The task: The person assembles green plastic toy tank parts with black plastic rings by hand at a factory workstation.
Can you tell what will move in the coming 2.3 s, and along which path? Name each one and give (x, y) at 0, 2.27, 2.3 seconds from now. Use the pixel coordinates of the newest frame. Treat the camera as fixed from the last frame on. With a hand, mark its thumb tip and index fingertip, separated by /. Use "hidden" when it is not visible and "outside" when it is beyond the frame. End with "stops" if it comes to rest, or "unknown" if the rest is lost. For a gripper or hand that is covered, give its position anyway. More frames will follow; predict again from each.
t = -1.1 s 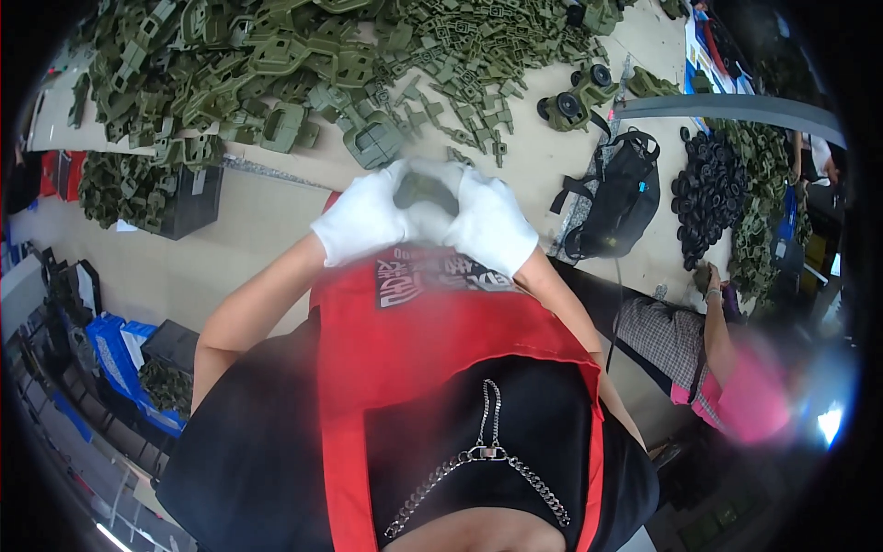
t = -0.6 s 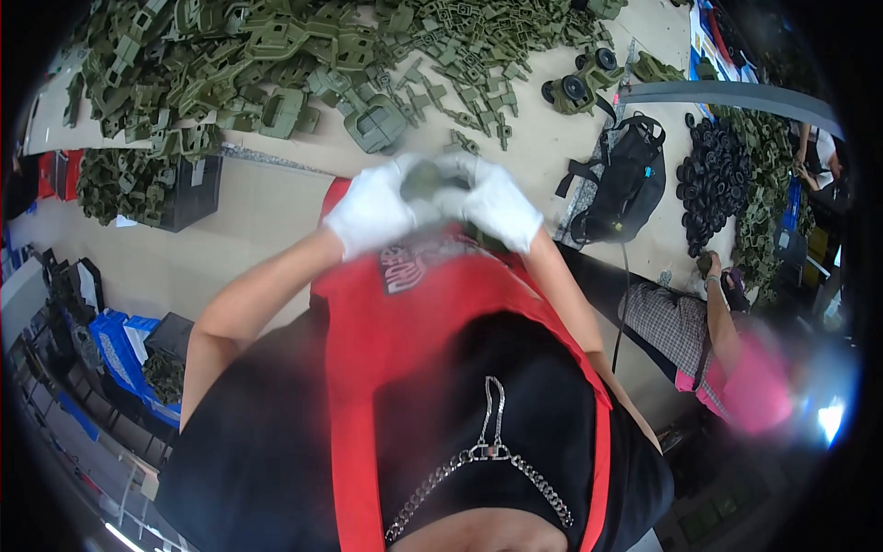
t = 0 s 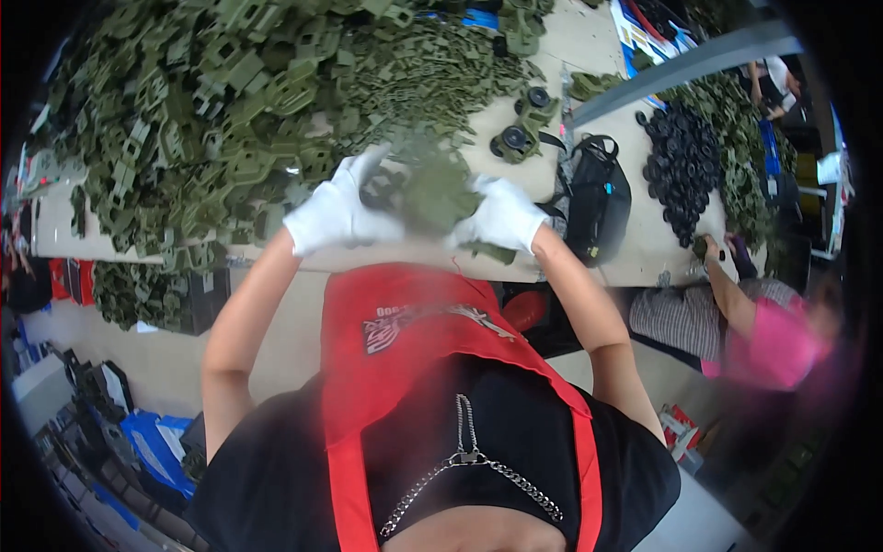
green plastic toy vehicle body: (439, 197) (414, 115) (415, 119)
left hand: (395, 221)/(386, 152) (432, 135)/(414, 97) (438, 139)/(419, 98)
right hand: (454, 245)/(454, 184) (434, 124)/(433, 109) (432, 126)/(431, 111)

